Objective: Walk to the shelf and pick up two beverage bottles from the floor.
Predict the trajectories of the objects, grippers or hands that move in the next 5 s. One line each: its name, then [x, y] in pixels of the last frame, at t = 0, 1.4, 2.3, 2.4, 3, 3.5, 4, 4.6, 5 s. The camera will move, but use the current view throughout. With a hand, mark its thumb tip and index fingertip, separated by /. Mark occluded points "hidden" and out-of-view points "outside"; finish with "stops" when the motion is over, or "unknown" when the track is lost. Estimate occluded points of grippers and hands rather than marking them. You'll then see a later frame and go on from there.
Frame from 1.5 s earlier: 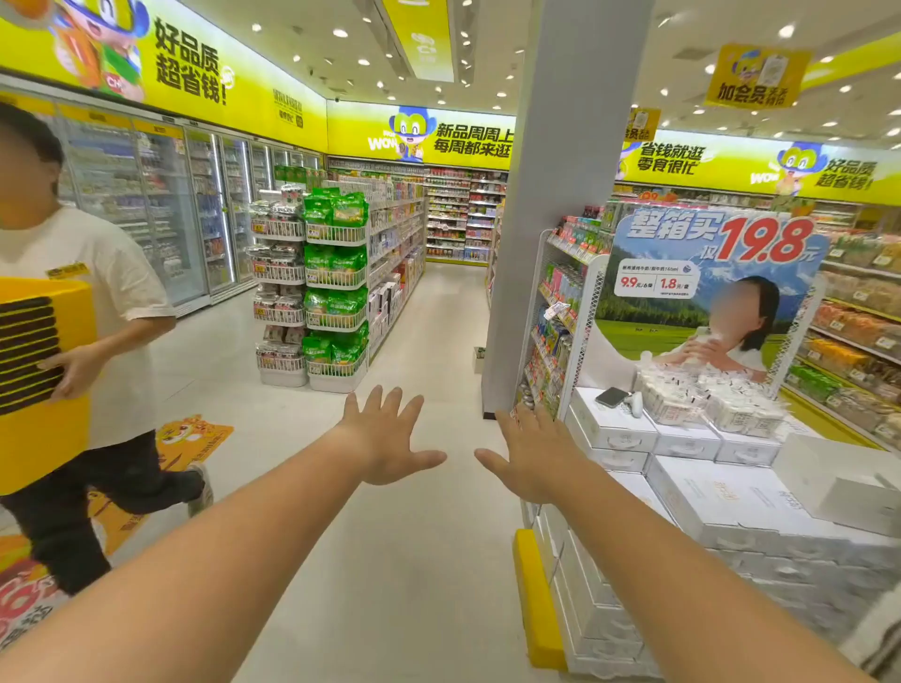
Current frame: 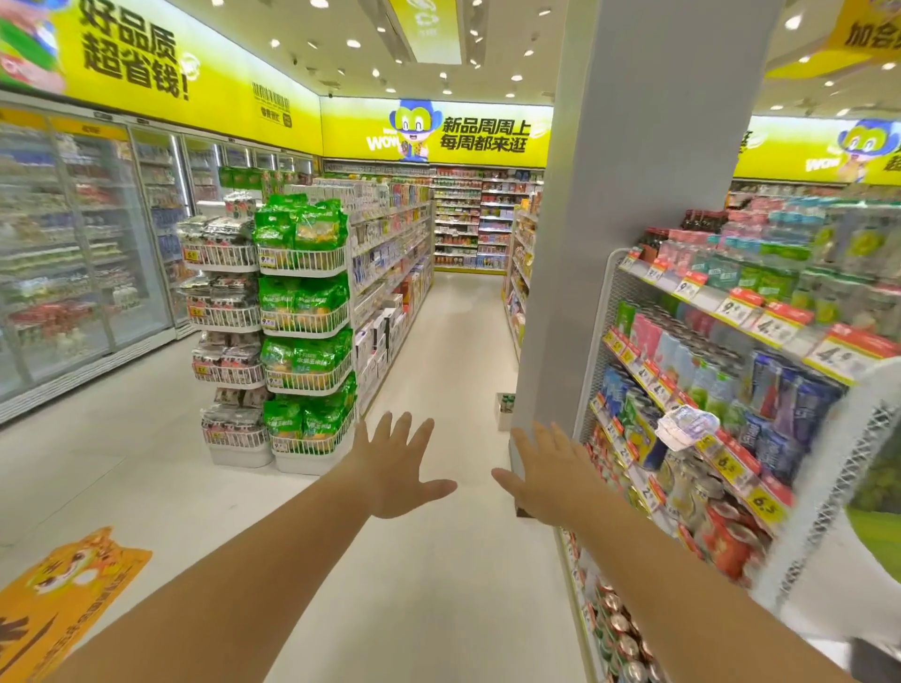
green-capped Starbucks coffee bottle: hidden hidden hidden hidden hidden [506, 369] [504, 399] [508, 401] [515, 381]
green-capped Starbucks coffee bottle: hidden hidden hidden hidden [509, 380] [509, 380] [509, 406] [510, 407] [518, 389]
left hand: [452, 478]/[429, 412] [461, 291]/[454, 279] [488, 288]/[492, 281] [494, 291]/[500, 284] [511, 318]/[523, 318] [499, 369]/[511, 372] [501, 396]/[509, 400] [504, 402]/[508, 401] [512, 382]/[515, 381]
right hand: [497, 465]/[516, 421] [475, 293]/[482, 286] [496, 294]/[508, 293] [502, 297]/[514, 295] [513, 319]/[523, 327] [501, 374]/[511, 379] [506, 403]/[513, 408] [506, 408]/[512, 405] [513, 388]/[518, 388]

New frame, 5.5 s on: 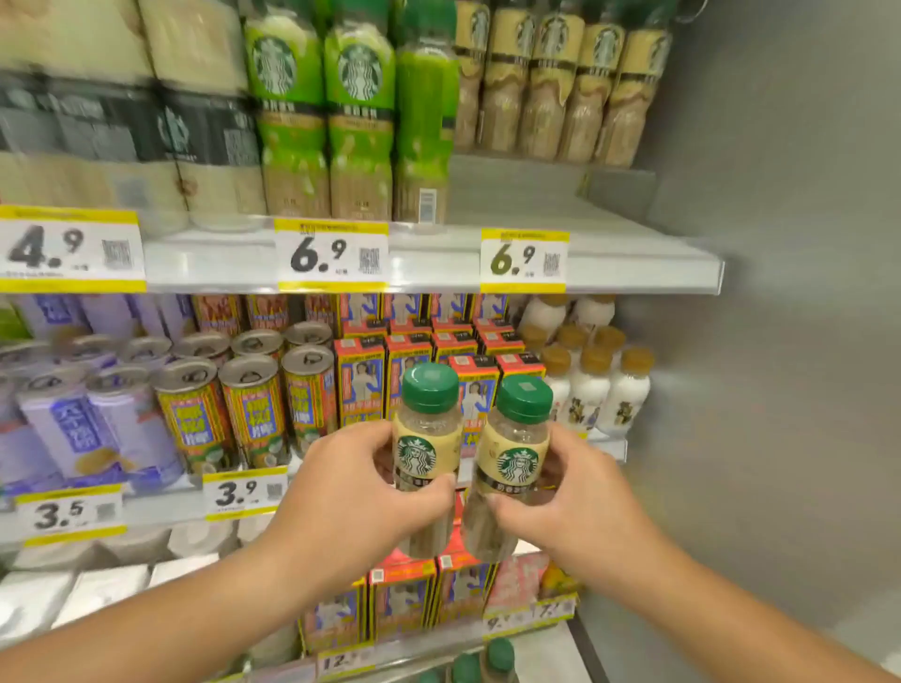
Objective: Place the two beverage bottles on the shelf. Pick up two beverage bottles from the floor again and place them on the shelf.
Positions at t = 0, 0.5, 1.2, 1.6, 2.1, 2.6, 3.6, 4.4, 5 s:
green-capped Starbucks coffee bottle: [425, 458] [553, 58] [505, 126] [497, 125] [472, 126] [483, 112] hidden hidden hidden
green-capped Starbucks coffee bottle: [508, 465] [634, 87] [585, 144] [559, 143] [522, 141] [529, 132] hidden hidden hidden
left hand: [452, 478]/[427, 470] [592, 59]/[537, 105] [532, 127]/[482, 123] [516, 181]/[500, 190] [478, 182]/[466, 184] [509, 166]/[485, 166] [489, 622]/[460, 520] outside outside
right hand: [488, 505]/[498, 454] [608, 107]/[613, 68] [569, 161]/[580, 123] [551, 202]/[571, 190] [518, 192]/[530, 188] [526, 171]/[548, 158] [533, 604]/[559, 528] outside outside

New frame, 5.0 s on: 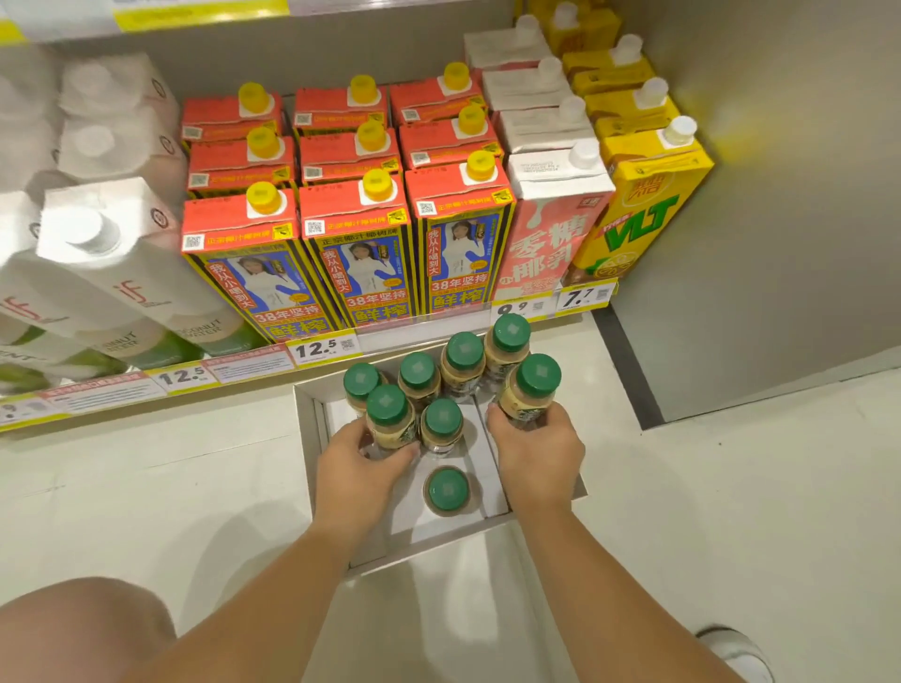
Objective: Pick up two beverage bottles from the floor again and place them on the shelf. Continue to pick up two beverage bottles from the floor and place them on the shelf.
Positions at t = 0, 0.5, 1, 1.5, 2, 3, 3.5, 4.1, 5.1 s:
green-capped Starbucks coffee bottle: [391, 424] [398, 223] hidden hidden hidden hidden hidden hidden hidden
green-capped Starbucks coffee bottle: [527, 396] [735, 59] hidden hidden hidden hidden hidden hidden hidden
left hand: [416, 448]/[393, 421] [444, 304]/[422, 265] unknown
right hand: [495, 405]/[520, 400] [570, 228]/[614, 212] unknown

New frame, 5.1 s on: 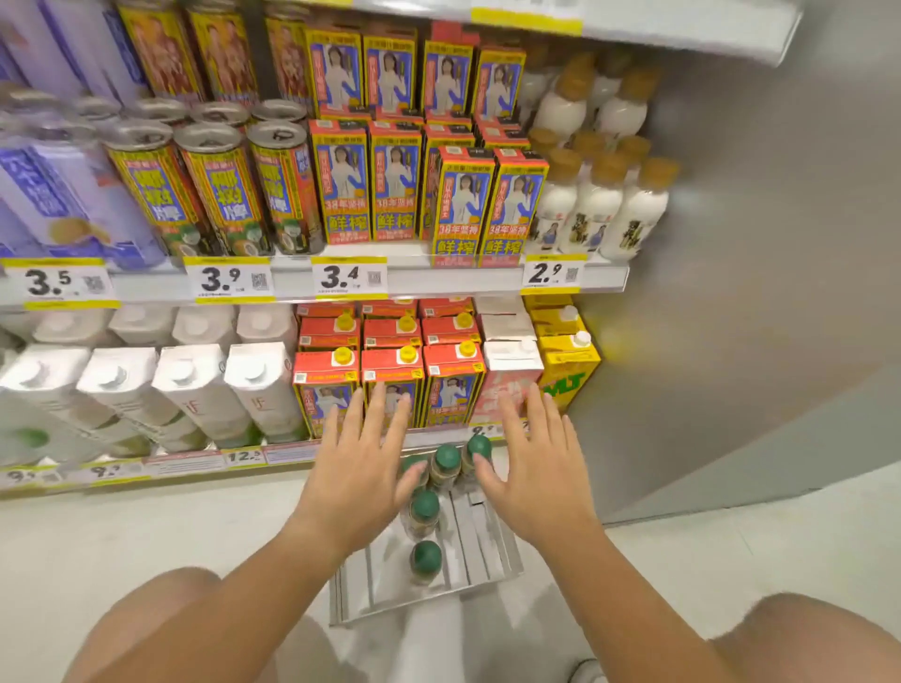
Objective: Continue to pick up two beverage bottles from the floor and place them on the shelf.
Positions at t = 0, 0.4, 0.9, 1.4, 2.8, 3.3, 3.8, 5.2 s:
green-capped Starbucks coffee bottle: hidden [379, 490] [380, 493] [379, 457] outside outside outside outside
green-capped Starbucks coffee bottle: [422, 514] [422, 514] [422, 515] [431, 479] outside outside outside outside
left hand: [422, 462]/[397, 404] [390, 534]/[358, 501] [403, 510]/[384, 491] [397, 478]/[382, 471] outside outside outside outside
right hand: [477, 456]/[504, 401] [448, 542]/[469, 504] [420, 549]/[420, 503] [424, 505]/[427, 476] outside outside outside outside

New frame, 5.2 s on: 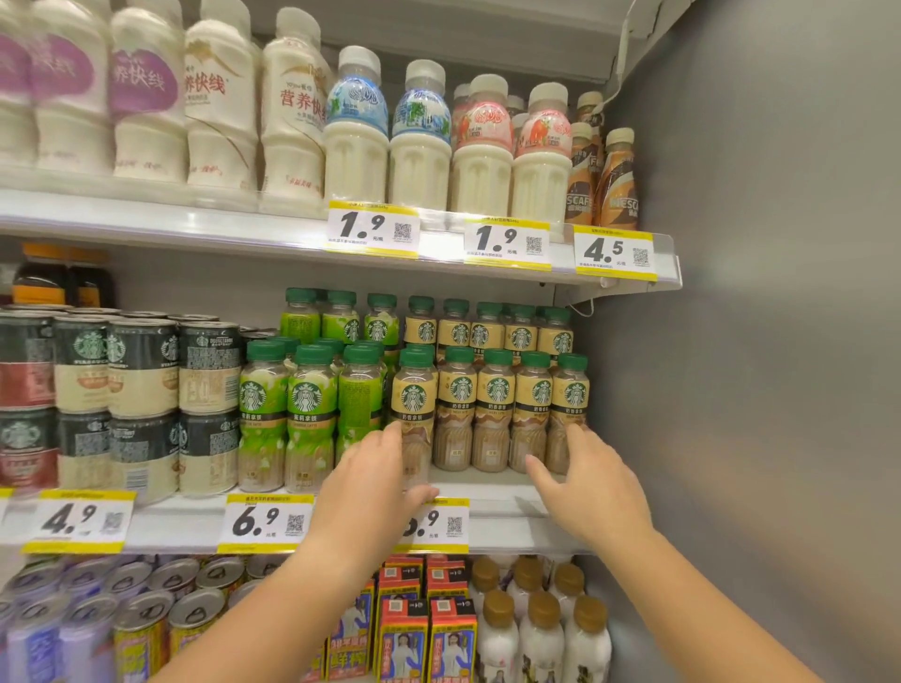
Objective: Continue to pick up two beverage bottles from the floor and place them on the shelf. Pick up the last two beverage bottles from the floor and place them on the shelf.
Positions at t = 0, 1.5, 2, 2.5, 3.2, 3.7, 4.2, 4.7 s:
green-capped Starbucks coffee bottle: outside outside outside outside outside [437, 492] [464, 407] [458, 426]
green-capped Starbucks coffee bottle: outside outside outside outside outside [542, 516] [534, 409] [505, 430]
left hand: [440, 475]/[393, 412] outside outside outside outside [438, 516]/[448, 482] [475, 408]/[456, 384] [468, 427]/[462, 403]
right hand: [529, 453]/[564, 429] outside outside outside outside [511, 552]/[521, 550] [515, 420]/[524, 426] [492, 443]/[503, 441]

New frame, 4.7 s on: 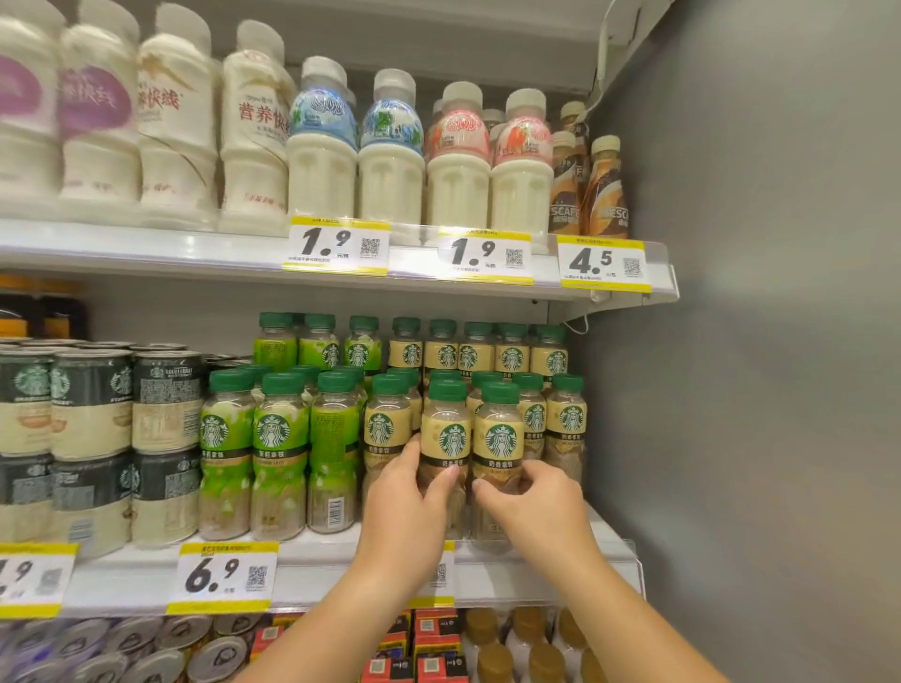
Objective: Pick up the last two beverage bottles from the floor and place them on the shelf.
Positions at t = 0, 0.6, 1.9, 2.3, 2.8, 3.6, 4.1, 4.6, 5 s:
left hand: [451, 459]/[445, 432] [458, 501]/[415, 492] [446, 497]/[415, 502] [430, 598]/[391, 521] outside outside outside outside outside
right hand: [479, 476]/[492, 473] [485, 491]/[511, 467] [473, 480]/[497, 469] [445, 571]/[498, 493] outside outside outside outside outside

